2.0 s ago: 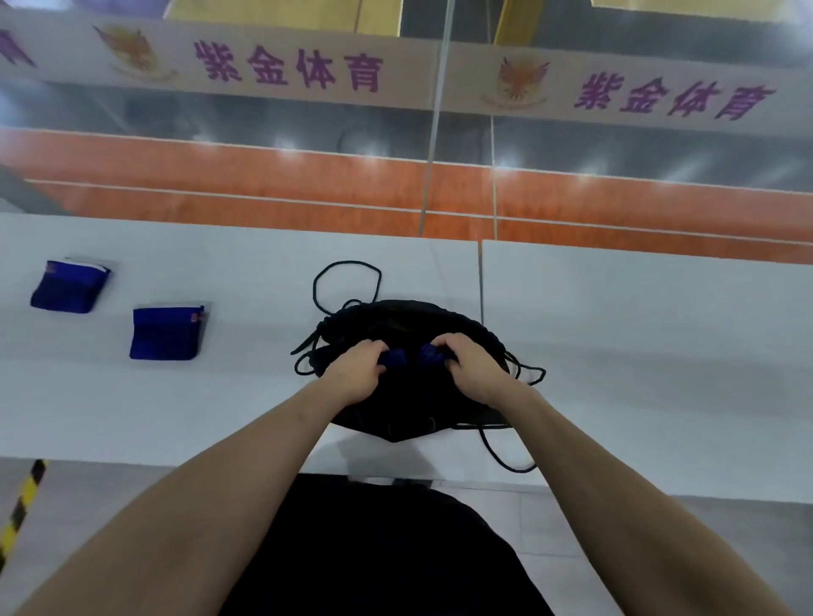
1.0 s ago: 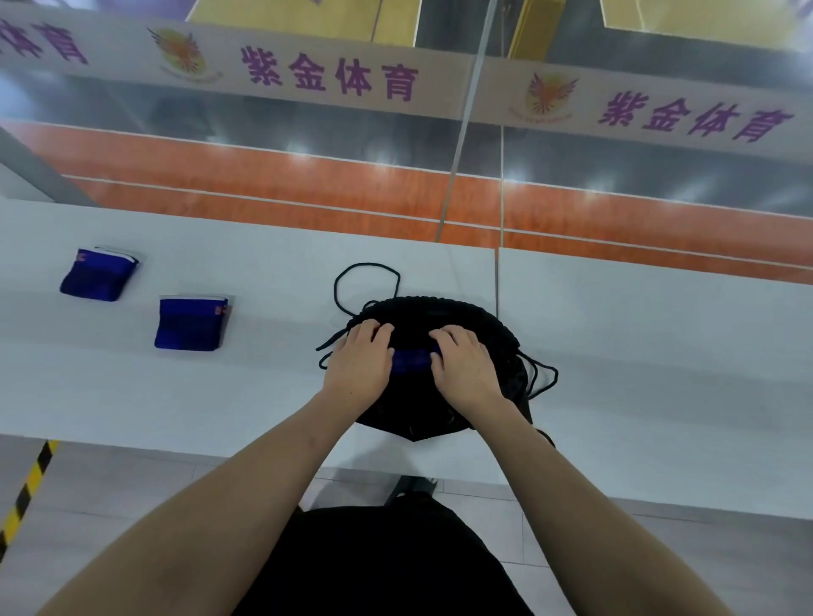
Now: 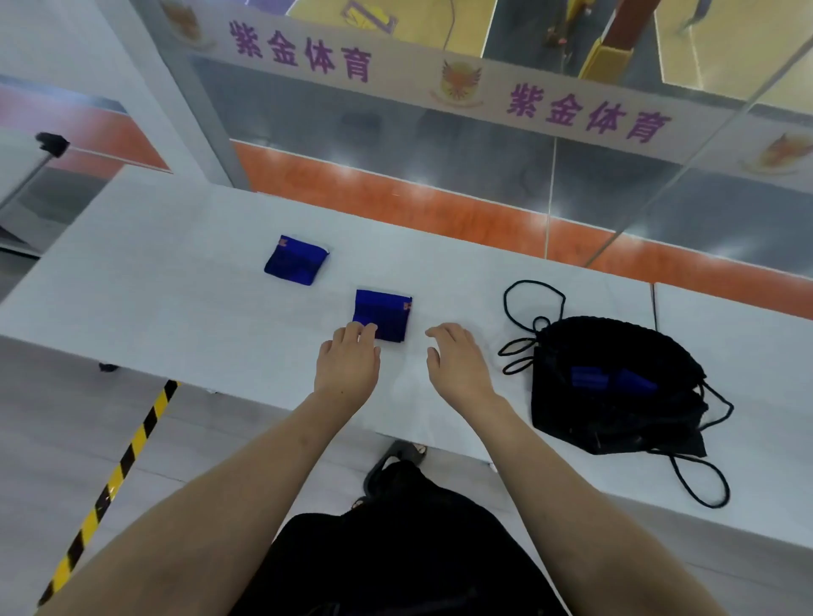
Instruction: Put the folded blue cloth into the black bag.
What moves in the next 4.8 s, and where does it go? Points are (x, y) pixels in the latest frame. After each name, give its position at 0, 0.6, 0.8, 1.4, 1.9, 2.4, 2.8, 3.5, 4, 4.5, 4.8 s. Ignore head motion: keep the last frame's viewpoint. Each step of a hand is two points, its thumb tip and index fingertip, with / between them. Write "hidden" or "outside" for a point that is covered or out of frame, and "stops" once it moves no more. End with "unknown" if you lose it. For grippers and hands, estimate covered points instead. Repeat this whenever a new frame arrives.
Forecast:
folded blue cloth with white edge: (296, 259) (296, 259) (296, 259) (305, 265) (306, 286) (340, 286) (439, 331) (608, 372) (628, 341) (627, 360) (628, 362)
folded blue cloth with white edge: (381, 315) (381, 315) (381, 315) (365, 321) (360, 324) (374, 318) (469, 375) (647, 427) (675, 372) (649, 377) (658, 384)
left hand: (372, 347)/(368, 327) (328, 308)/(327, 293) (313, 295)/(316, 281) (291, 263)/(306, 240) (300, 284)/(300, 265) (327, 274)/(336, 266) (421, 320)/(428, 308) (578, 361)/(582, 345) (599, 332)/(602, 325) (597, 355)/(598, 343) (597, 364)/(598, 352)
right hand: (436, 351)/(432, 334) (389, 305)/(388, 293) (384, 301)/(386, 283) (368, 316)/(383, 292) (363, 319)/(379, 302) (393, 316)/(402, 305) (490, 382)/(495, 368) (676, 450)/(674, 433) (707, 383)/(701, 369) (669, 377)/(655, 370) (678, 381)/(662, 381)

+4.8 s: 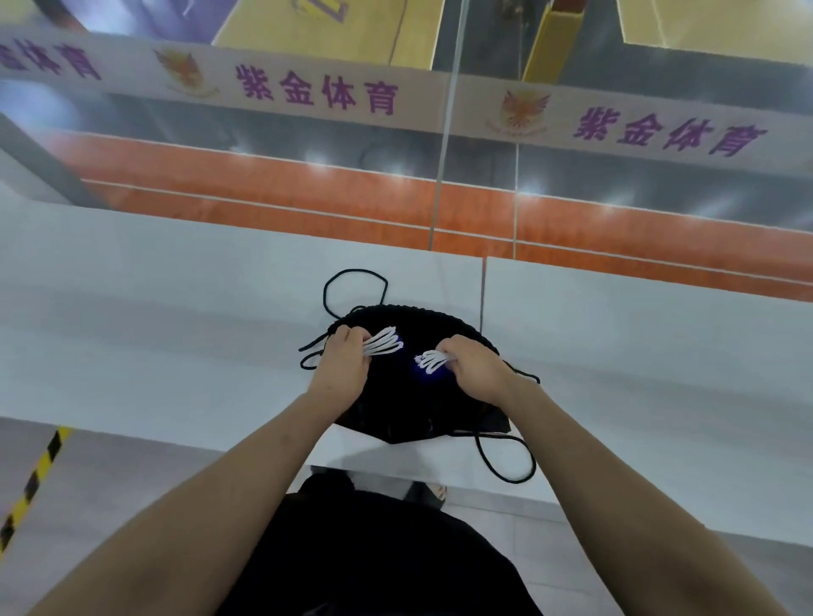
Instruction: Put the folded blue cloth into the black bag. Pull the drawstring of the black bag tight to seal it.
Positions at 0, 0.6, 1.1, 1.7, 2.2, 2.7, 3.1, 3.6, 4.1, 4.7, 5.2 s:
black drawstring bag: (413, 375) (413, 375) (417, 385) (419, 380) (414, 375) (412, 372) (417, 373) (409, 370) (397, 318) (388, 331) (389, 334)
folded blue cloth with white edge: (385, 348) (393, 355) (366, 351) (345, 353) (344, 356) (338, 339) (338, 339) (338, 339) (338, 339) hidden hidden
folded blue cloth with white edge: (432, 366) (428, 362) (458, 364) (458, 364) (458, 364) (420, 355) (435, 361) (435, 361) (435, 361) (435, 361) hidden
left hand: (362, 352)/(367, 340) (366, 346)/(373, 329) (345, 336)/(333, 329) (342, 346)/(341, 341) (339, 335)/(339, 329) (346, 330)/(327, 307) (356, 317)/(350, 313) (338, 304)/(333, 321) (305, 257)/(310, 275) (282, 281)/(285, 286) (267, 278)/(277, 282)
right hand: (454, 361)/(441, 362) (426, 356)/(424, 323) (415, 340)/(413, 328) (409, 363)/(405, 353) (394, 368)/(390, 356) (432, 350)/(429, 338) (479, 361)/(500, 356) (483, 359)/(486, 372) (486, 283)/(482, 296) (492, 303)/(489, 309) (491, 330)/(481, 329)

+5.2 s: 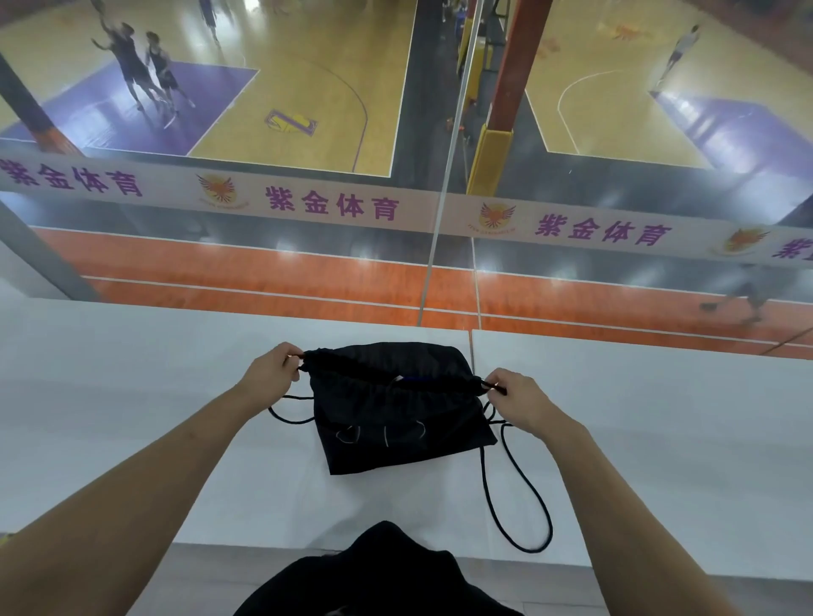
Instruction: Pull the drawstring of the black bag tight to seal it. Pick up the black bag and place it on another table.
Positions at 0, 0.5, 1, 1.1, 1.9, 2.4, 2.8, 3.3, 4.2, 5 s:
black drawstring bag: (398, 405) (400, 401) (403, 405) (403, 405) (406, 390) (403, 385) (402, 394) (394, 395) (361, 406) outside
left hand: (293, 358)/(301, 361) (268, 339)/(265, 363) (314, 353)/(316, 373) (319, 352)/(321, 370) (306, 314)/(299, 338) (243, 292)/(249, 316) (290, 358)/(286, 379) (333, 352)/(332, 343) (249, 397)/(238, 384) outside
right hand: (494, 393)/(485, 392) (542, 352)/(530, 360) (515, 366)/(513, 379) (497, 365)/(499, 378) (497, 326)/(509, 352) (558, 333)/(559, 358) (522, 363)/(524, 382) (427, 348)/(427, 341) (330, 355)/(333, 335) outside

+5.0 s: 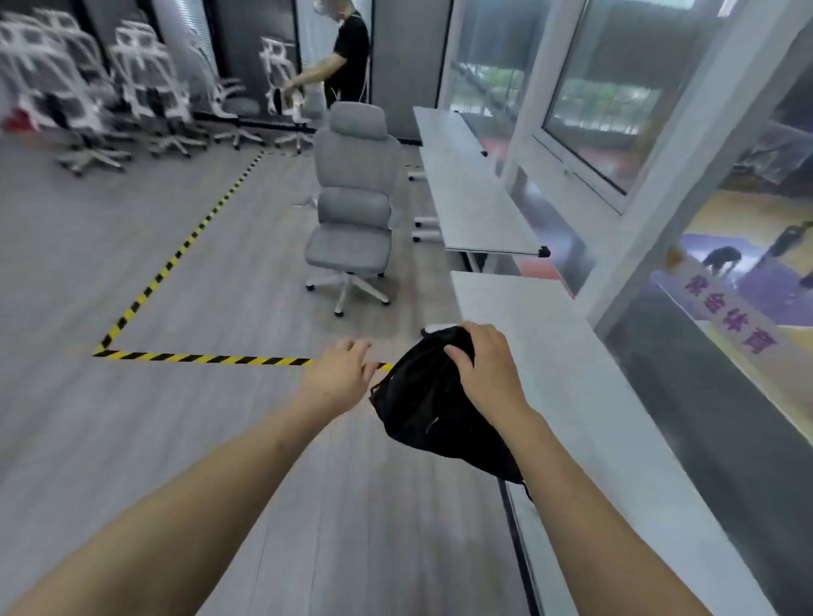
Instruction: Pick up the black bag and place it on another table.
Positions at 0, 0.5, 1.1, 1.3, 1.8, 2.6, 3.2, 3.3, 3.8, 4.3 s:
black drawstring bag: (438, 404) (197, 365) outside outside outside outside outside outside outside outside
left hand: (375, 359)/(368, 346) (114, 344)/(108, 339) outside outside outside outside outside outside outside outside
right hand: (452, 347)/(455, 333) (198, 312)/(204, 301) outside outside outside outside outside outside outside outside

